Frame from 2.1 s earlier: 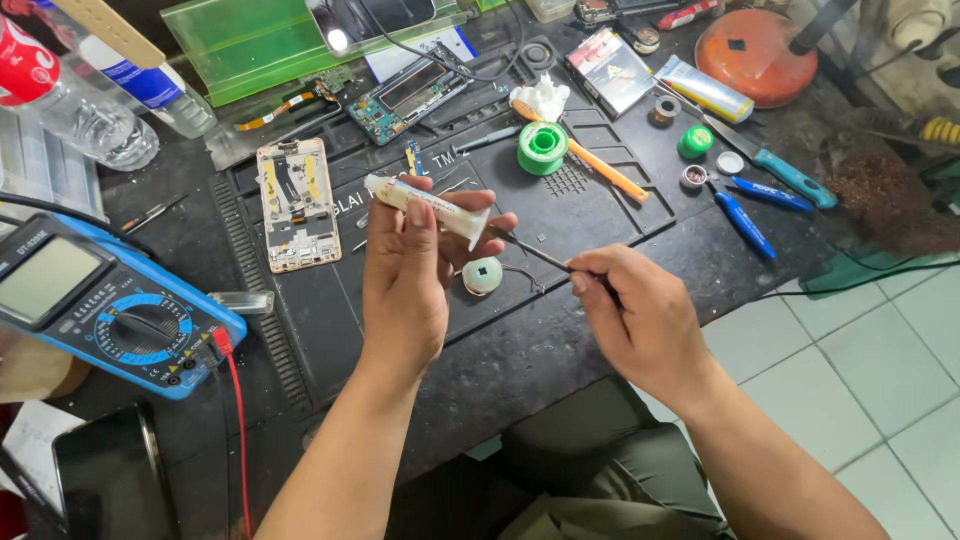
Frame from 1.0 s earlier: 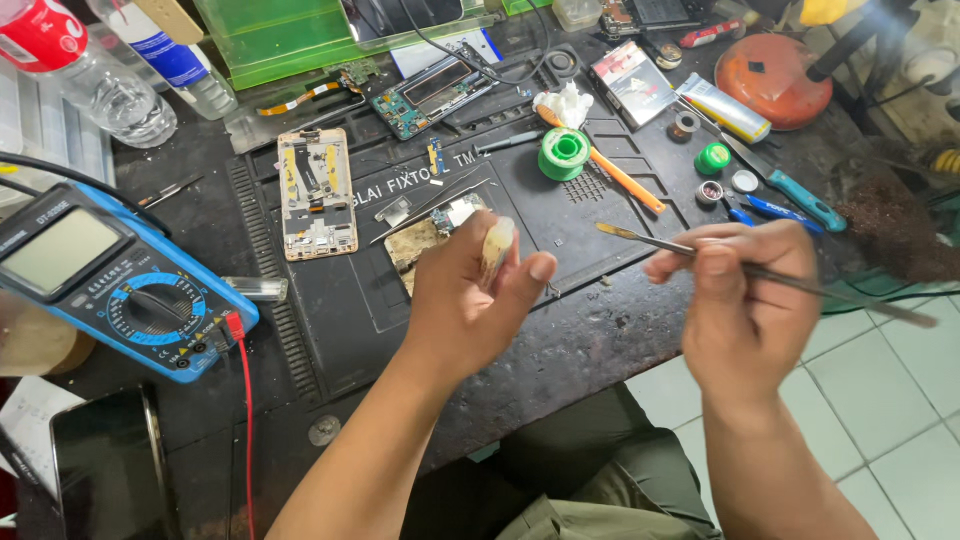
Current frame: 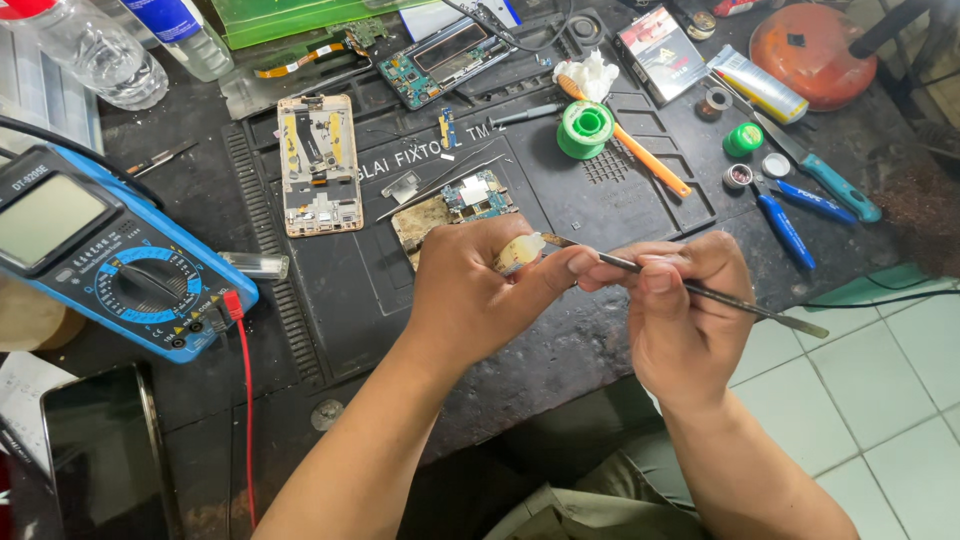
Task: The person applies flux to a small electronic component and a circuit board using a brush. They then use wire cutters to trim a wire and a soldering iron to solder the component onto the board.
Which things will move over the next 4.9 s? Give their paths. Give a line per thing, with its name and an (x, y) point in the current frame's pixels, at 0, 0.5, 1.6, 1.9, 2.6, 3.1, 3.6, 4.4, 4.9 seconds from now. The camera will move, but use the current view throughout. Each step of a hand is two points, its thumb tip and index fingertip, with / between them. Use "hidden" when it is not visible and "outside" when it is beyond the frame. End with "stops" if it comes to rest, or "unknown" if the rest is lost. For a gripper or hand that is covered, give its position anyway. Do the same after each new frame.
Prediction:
flux syringe: (519, 252) (515, 248) (425, 203) (436, 204) (427, 205) (425, 206) (435, 212) (433, 199) (422, 201)
thin metal spatula: (686, 285) (657, 259) (547, 278) (541, 287) (545, 287) (564, 268) (556, 273) (525, 302) (528, 303)
left hand: (585, 253)/(504, 290) (575, 245)/(494, 280) (451, 274)/(409, 220) (447, 269)/(414, 221) (445, 269)/(410, 218) (447, 270)/(411, 212) (433, 230)/(410, 225) (433, 232)/(412, 220) (426, 235)/(413, 225)
right hand: (662, 271)/(669, 277) (651, 245)/(647, 255) (527, 266)/(517, 256) (522, 276)/(516, 261) (525, 277)/(520, 264) (550, 254)/(543, 261) (536, 264)/(532, 261) (505, 292)/(503, 282) (508, 290)/(505, 285)

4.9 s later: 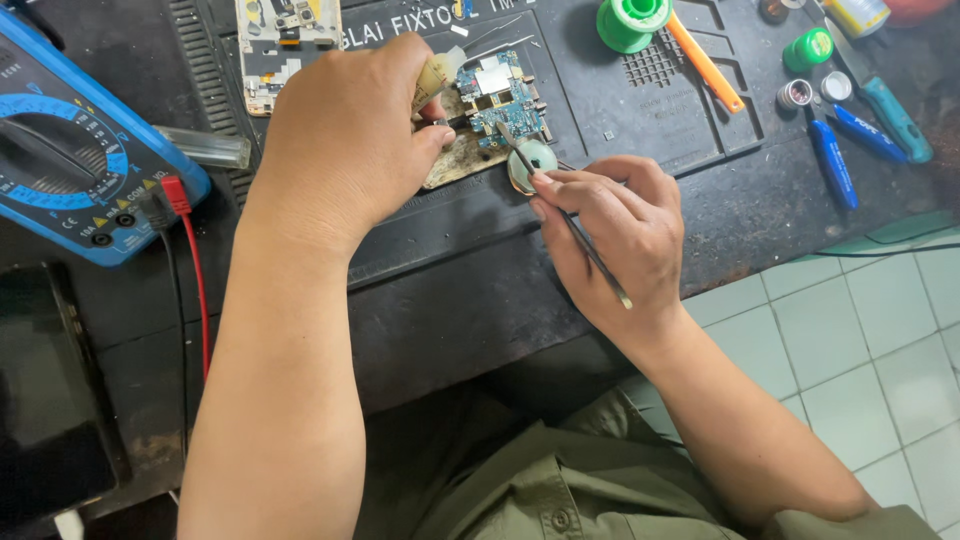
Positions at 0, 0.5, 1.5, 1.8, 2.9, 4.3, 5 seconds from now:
flux syringe: (432, 78) (427, 80) (428, 78) (431, 73) (467, 9) (482, 81) (477, 84)
thin metal spatula: (564, 214) (567, 211) (571, 208) (578, 209) hidden (671, 135) (664, 113)
left hand: (433, 127)/(419, 110) (439, 132)/(420, 112) (445, 131)/(412, 113) (441, 104)/(406, 105) (483, 4)/outside (582, 86)/(467, 146) (594, 141)/(452, 139)
right hand: (540, 197)/(538, 190) (546, 198)/(541, 190) (542, 192)/(541, 183) (556, 188)/(552, 183) (515, 114)/(573, 146) (661, 127)/(642, 109) (666, 102)/(642, 97)

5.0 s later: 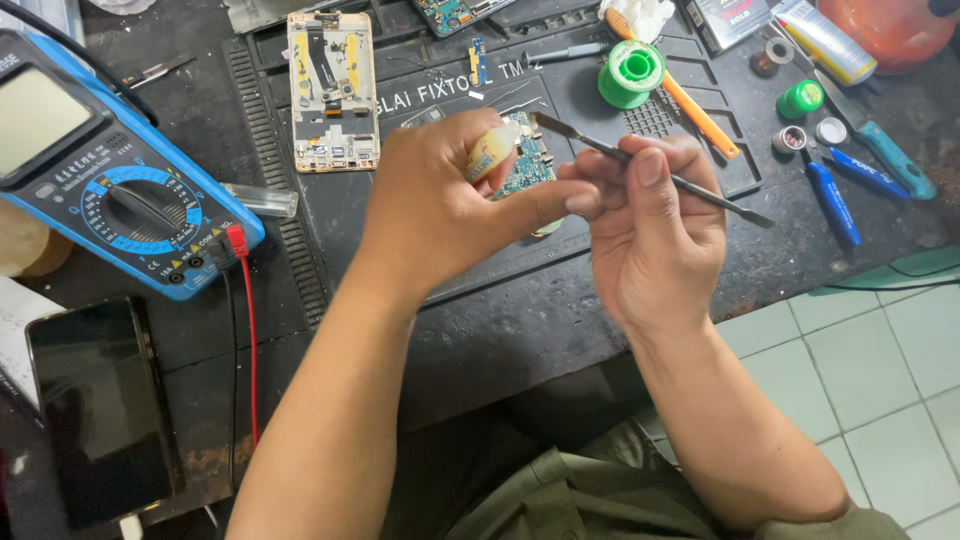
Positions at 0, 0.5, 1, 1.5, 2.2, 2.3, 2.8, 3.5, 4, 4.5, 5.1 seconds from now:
flux syringe: (489, 152) (434, 138) (442, 137) (440, 135) (441, 137) (440, 138) (437, 117) (494, 141) (465, 307) (411, 433) (658, 245)
thin metal spatula: (653, 170) (624, 216) (604, 212) (597, 219) (569, 246) (582, 243) (667, 205) (687, 220) (743, 239) (772, 280) (869, 281)
left hand: (589, 195)/(468, 196) (456, 201)/(425, 169) (450, 191)/(432, 170) (450, 190)/(425, 166) (454, 191)/(431, 169) (451, 191)/(429, 169) (487, 162)/(445, 147) (576, 181)/(509, 171) (447, 311)/(462, 283) (383, 452)/(391, 456) (681, 264)/(659, 239)
right hand: (652, 161)/(632, 156) (575, 199)/(576, 197) (560, 200)/(561, 194) (557, 206)/(553, 197) (569, 246)/(536, 210) (580, 240)/(547, 203) (703, 200)/(654, 186) (741, 219)/(686, 206) (798, 232)/(738, 228) (751, 278)/(744, 255) (846, 284)/(814, 265)

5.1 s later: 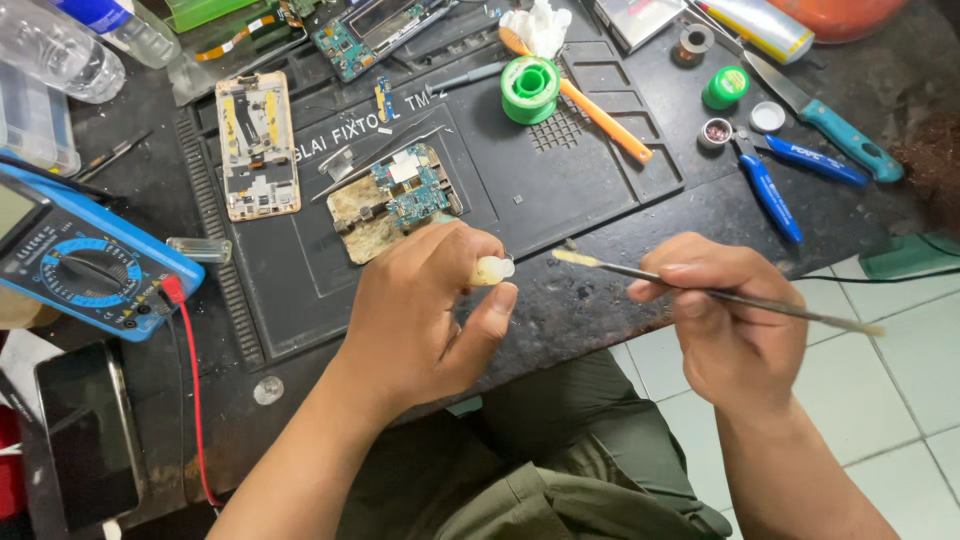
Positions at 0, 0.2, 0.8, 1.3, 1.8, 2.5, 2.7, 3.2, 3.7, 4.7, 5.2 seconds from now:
flux syringe: (486, 272) (450, 219) (364, 202) (442, 211) (435, 214) (445, 228) (447, 228) (449, 231) (325, 150) (438, 177) (443, 177)
thin metal spatula: (717, 293) (722, 290) hidden hidden (671, 230) (602, 283) (609, 289) (612, 285) (634, 255) (573, 266) (577, 267)
left hand: (504, 290)/(494, 264) (473, 247)/(478, 239) (357, 206)/(395, 188) (469, 241)/(490, 236) (505, 232)/(449, 245) (513, 237)/(427, 264) (525, 248)/(426, 256) (525, 249)/(431, 256) (316, 164)/(355, 189) (456, 204)/(433, 173) (451, 202)/(435, 173)
right hand: (689, 298)/(668, 277) (727, 293)/(675, 275) (516, 286)/(530, 255) (540, 288)/(579, 306) (659, 220)/(683, 203) (571, 271)/(599, 260) (579, 275)/(608, 265) (578, 270)/(605, 260) (598, 240)/(627, 236) (561, 262)/(552, 252) (565, 261)/(556, 252)

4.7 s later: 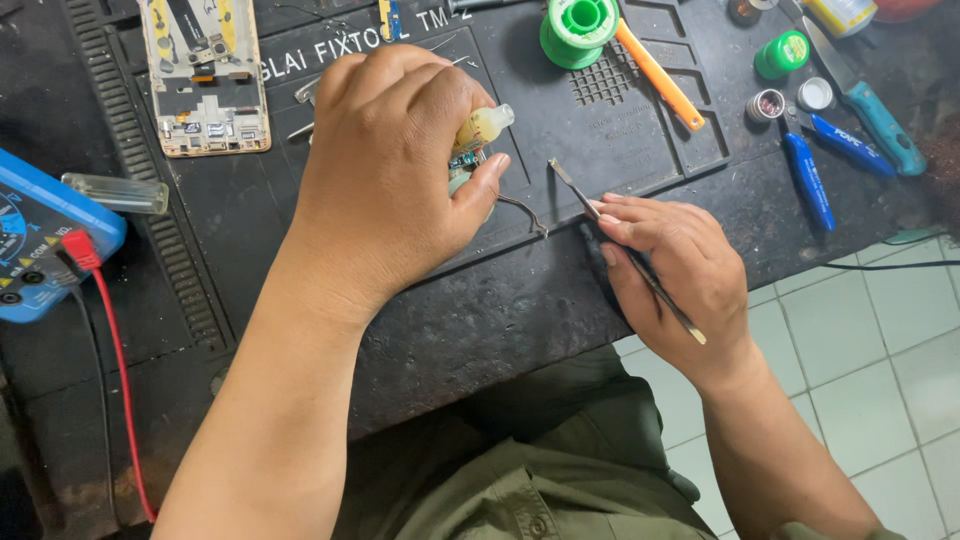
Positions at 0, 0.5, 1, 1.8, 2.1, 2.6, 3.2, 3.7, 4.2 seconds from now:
flux syringe: (478, 127) (484, 128) (529, 164) (556, 45) outside outside (299, 123) (204, 245) (204, 245)
thin metal spatula: (627, 251) (631, 251) (675, 241) (643, 255) (657, 256) (664, 254) (659, 250) (651, 250) (701, 290)
left hand: (496, 165)/(477, 122) (489, 162)/(481, 123) (559, 181)/(539, 146) (566, 52)/(548, 19) (525, 13)/outside outside (407, 176)/(351, 100) (458, 238)/(435, 214) (785, 78)/(785, 115)
right hand: (610, 244)/(605, 232) (615, 244)/(608, 232) (670, 233)/(653, 223) (620, 241)/(619, 237) (632, 242)/(635, 235) (640, 239)/(638, 233) (637, 232)/(635, 225) (631, 233)/(629, 229) (685, 245)/(668, 254)

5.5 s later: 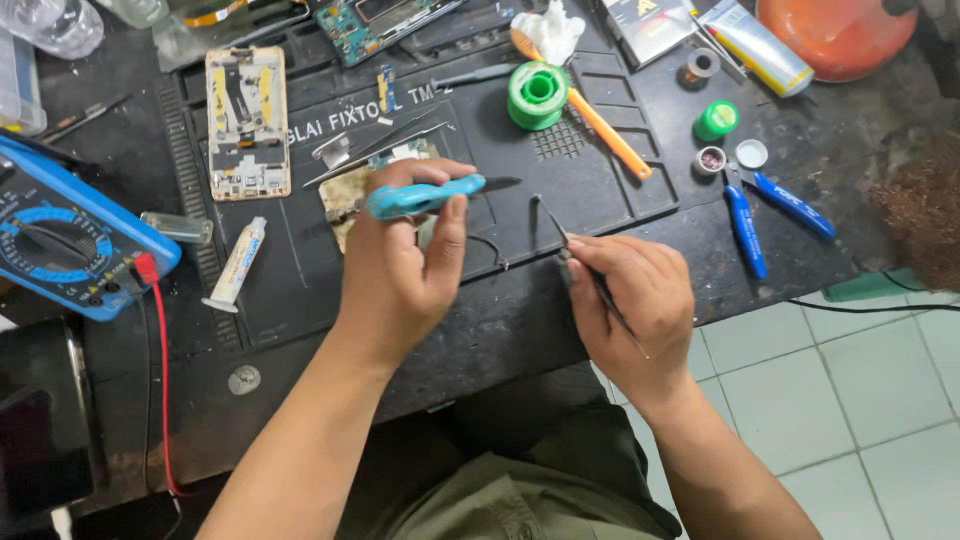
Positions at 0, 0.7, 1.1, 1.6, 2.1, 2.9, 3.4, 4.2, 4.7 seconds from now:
thin metal spatula: (593, 276) (580, 275) (581, 274) (586, 272) (579, 273) (579, 274) (612, 290) (549, 215) (644, 265)
knife with teal handle: (442, 192) (432, 185) (435, 185) (432, 185) (428, 185) (426, 182) (419, 181) (776, 95) (835, 130)
left hand: (454, 200)/(448, 187) (458, 192)/(446, 181) (461, 193)/(449, 181) (459, 191)/(447, 179) (456, 189)/(447, 178) (459, 189)/(447, 176) (453, 184)/(447, 173) (846, 147)/(841, 152) (417, 130)/(425, 111)
right hand: (577, 261)/(573, 254) (566, 258)/(558, 253) (565, 258)/(559, 253) (575, 257)/(569, 252) (569, 256)/(562, 255) (568, 255)/(561, 258) (605, 266)/(597, 266) (550, 288)/(553, 246) (561, 362)/(626, 203)

